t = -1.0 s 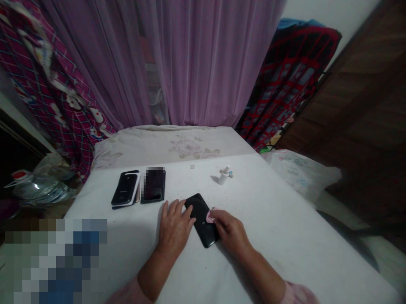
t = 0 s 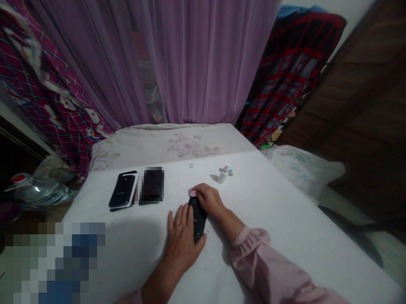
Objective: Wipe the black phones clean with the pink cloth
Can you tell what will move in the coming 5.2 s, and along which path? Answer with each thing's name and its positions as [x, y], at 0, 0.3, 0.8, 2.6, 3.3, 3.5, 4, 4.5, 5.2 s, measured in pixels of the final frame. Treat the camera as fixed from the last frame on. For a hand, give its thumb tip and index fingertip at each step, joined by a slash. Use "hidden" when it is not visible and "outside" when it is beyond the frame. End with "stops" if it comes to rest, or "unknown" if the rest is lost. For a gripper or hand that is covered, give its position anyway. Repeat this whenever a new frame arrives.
small pink cloth: [193, 193] [209, 199] [192, 192] hidden [208, 216] [197, 203] [217, 200] [222, 215] [214, 213]
left hand: [199, 232]/[192, 208] [197, 232]/[192, 207] [194, 233]/[196, 207] [196, 230]/[197, 212] [194, 224]/[190, 203] stops
right hand: [198, 192]/[191, 191] [212, 199]/[205, 197] [198, 190]/[192, 189] unknown

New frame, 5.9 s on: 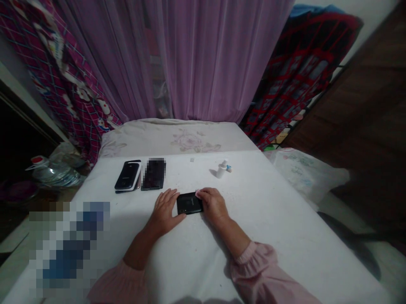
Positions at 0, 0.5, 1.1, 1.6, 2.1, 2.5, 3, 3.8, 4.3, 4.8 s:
black smartphone: [194, 203] [198, 200] [199, 200] [199, 202] [199, 203] [201, 205] [191, 193] [193, 193] [195, 205] [195, 204]
small pink cloth: [199, 195] [178, 195] [177, 199] [184, 191] [191, 191] [209, 192] [206, 186] [206, 185] [204, 190] [197, 194]
left hand: [181, 212]/[180, 193] [183, 213]/[176, 191] [182, 212]/[175, 188] [183, 212]/[180, 189] [183, 212]/[181, 186] [187, 214]/[186, 192] [187, 210]/[182, 196] [196, 209]/[186, 190] [182, 218]/[183, 195] [183, 216]/[181, 198]
right hand: [198, 195]/[193, 195] [179, 197]/[175, 196] [178, 207]/[173, 205] [185, 192]/[180, 193] [192, 192]/[189, 192] [211, 192]/[207, 192] [208, 189]/[204, 188] [211, 191]/[203, 188] [207, 192]/[202, 189] [200, 199]/[193, 194]

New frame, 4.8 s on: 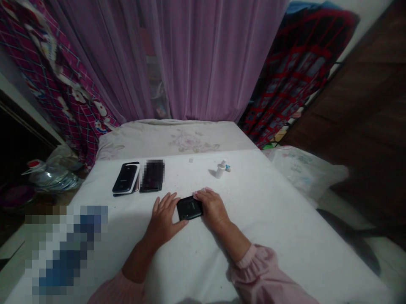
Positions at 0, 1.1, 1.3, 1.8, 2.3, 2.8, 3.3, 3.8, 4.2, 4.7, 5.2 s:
small pink cloth: [196, 195] [193, 196] [200, 196] [199, 206] [222, 202] [209, 189] [211, 193] [215, 201] [211, 195] [208, 190] [210, 196]
left hand: [183, 218]/[180, 200] [182, 217]/[180, 199] [182, 217]/[180, 200] [183, 218]/[180, 199] [189, 217]/[187, 196] [195, 215]/[198, 200] stops
right hand: [200, 201]/[192, 196] [188, 205]/[183, 199] [198, 203]/[191, 199] [196, 217]/[188, 210] [220, 210]/[214, 205] [212, 192]/[206, 191] [214, 195]/[207, 195] [219, 203]/[212, 200] [215, 198]/[208, 195] [210, 191]/[206, 191] [212, 196]/[206, 197]

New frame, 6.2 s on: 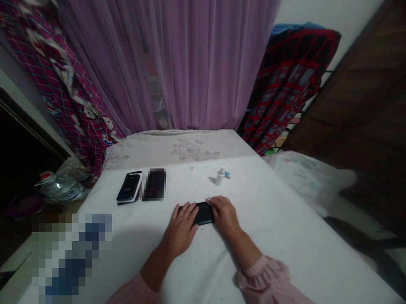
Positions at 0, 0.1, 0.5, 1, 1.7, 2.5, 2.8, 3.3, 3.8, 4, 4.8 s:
small pink cloth: [209, 201] [212, 207] [210, 206] [215, 217] [212, 217] [206, 213] [202, 202] [203, 211] [200, 209] [202, 217] [217, 211]
right hand: [213, 204]/[206, 202] [215, 210]/[208, 208] [213, 207]/[207, 207] [218, 219]/[210, 218] [214, 219]/[207, 219] [209, 216]/[202, 216] [204, 202]/[198, 203] [204, 212]/[197, 214] [201, 211]/[195, 212] [204, 219]/[196, 222] [221, 213]/[215, 214]

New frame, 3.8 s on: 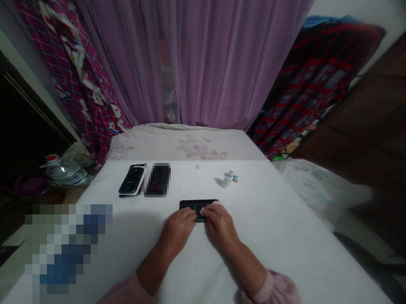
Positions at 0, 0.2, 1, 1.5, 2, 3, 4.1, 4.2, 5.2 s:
small pink cloth: [204, 211] [206, 219] [222, 215] [219, 202] [221, 207] [216, 197] [212, 209] [211, 204] [212, 198]
right hand: [205, 213]/[199, 213] [207, 222]/[200, 224] [225, 218]/[219, 218] [224, 205]/[217, 203] [226, 211]/[219, 211] [219, 198]/[212, 198] [215, 211]/[209, 212] [214, 206]/[208, 207] [214, 199]/[209, 200]

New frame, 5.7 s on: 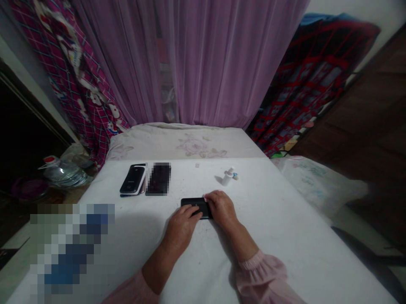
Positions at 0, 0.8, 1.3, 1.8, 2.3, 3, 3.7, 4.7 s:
small pink cloth: [206, 198] [212, 212] [209, 194] [213, 199] [215, 217] [208, 195] [209, 210] [205, 211]
right hand: [208, 199]/[203, 199] [215, 214]/[210, 217] [211, 194]/[208, 196] [215, 200]/[209, 201] [216, 217]/[211, 221] [212, 197]/[206, 197] [213, 212]/[206, 212] [207, 210]/[202, 214]

